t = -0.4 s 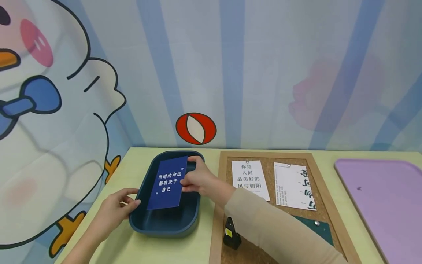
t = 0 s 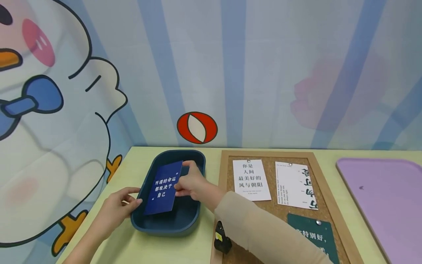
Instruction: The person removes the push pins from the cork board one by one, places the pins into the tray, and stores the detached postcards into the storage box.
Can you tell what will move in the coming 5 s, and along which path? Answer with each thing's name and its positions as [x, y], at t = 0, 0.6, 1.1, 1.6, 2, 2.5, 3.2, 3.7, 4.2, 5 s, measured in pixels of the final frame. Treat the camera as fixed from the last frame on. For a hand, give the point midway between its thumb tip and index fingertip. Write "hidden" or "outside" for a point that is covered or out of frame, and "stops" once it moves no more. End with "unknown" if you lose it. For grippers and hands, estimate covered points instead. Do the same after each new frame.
navy blue postcard: [164, 188] [162, 197] [164, 199] [168, 201] [174, 199] stops
left hand: [147, 191] [148, 191] [147, 191] [147, 191] [146, 190] [145, 189] [153, 187] [170, 192] [203, 201] [254, 240]
right hand: [181, 171] [180, 177] [181, 178] [182, 176] [207, 173] [236, 174] [269, 181] [286, 187] [304, 197] [315, 217]

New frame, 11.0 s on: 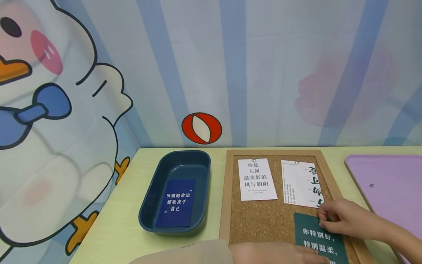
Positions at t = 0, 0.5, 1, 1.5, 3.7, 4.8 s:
silver push pin: [323, 218] [321, 216] [328, 208] [338, 199] hidden hidden
right hand: [313, 217] [312, 212] [318, 204] [327, 197] unknown

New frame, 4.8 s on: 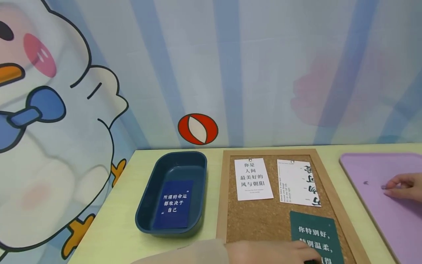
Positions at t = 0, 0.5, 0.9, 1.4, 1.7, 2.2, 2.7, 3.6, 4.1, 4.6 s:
left hand: outside outside [296, 263] [278, 250] [270, 242] [255, 231] [223, 208] [165, 194] [150, 188] [149, 189]

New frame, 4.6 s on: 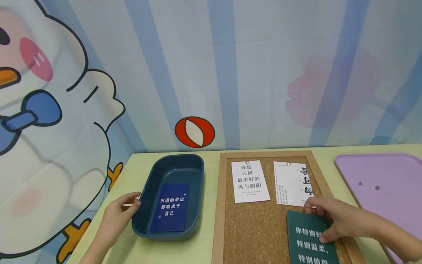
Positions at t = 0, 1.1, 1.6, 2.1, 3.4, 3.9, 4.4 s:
dark green postcard: [312, 245] [307, 238] hidden hidden [291, 219] [281, 210] [273, 204]
right hand: [305, 221] [307, 208] unknown

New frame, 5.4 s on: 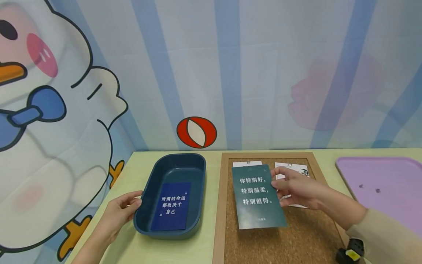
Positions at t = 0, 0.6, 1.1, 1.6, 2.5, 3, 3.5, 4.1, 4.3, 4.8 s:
dark green postcard: [258, 196] [247, 192] [236, 191] [226, 189] [204, 191] [194, 191] [183, 191] [168, 195] [165, 197] [165, 199]
right hand: [264, 177] [254, 174] [246, 173] [237, 172] [217, 173] [209, 173] [200, 172] [186, 176] [183, 178] [179, 183]

